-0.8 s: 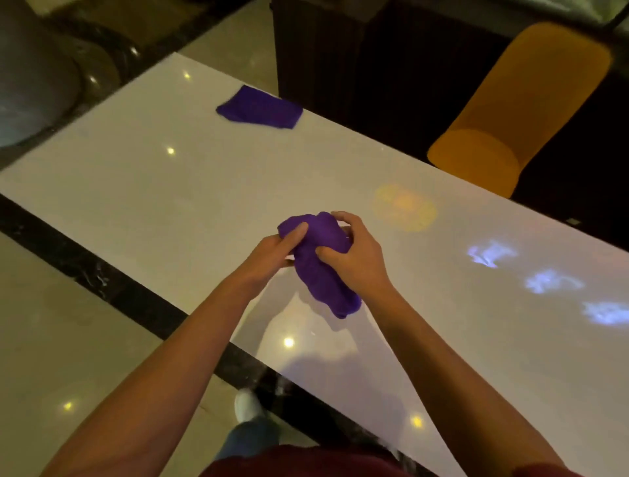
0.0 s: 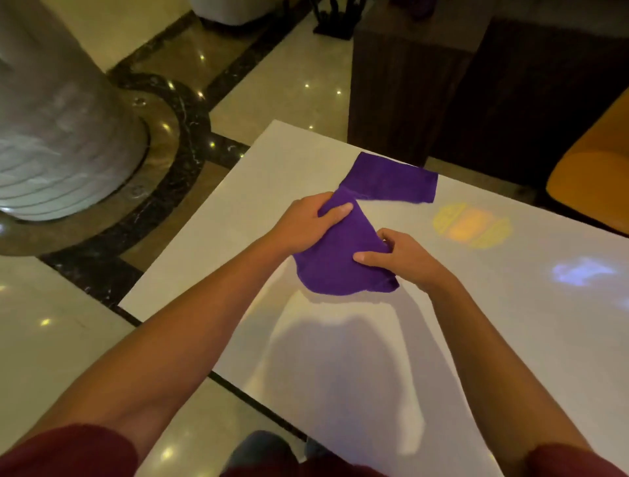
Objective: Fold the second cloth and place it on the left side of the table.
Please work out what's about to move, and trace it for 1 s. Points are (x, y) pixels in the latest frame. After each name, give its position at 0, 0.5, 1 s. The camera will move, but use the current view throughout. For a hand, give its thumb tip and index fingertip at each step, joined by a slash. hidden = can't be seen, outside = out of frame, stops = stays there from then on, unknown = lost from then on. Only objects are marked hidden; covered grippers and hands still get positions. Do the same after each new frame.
folded purple cloth: (340, 252) (298, 179) (302, 156)
left hand: (350, 201)/(349, 214) (282, 136)/(284, 154) (285, 132)/(278, 128)
right hand: (352, 253)/(362, 245) (330, 168)/(340, 168) (331, 150)/(343, 142)

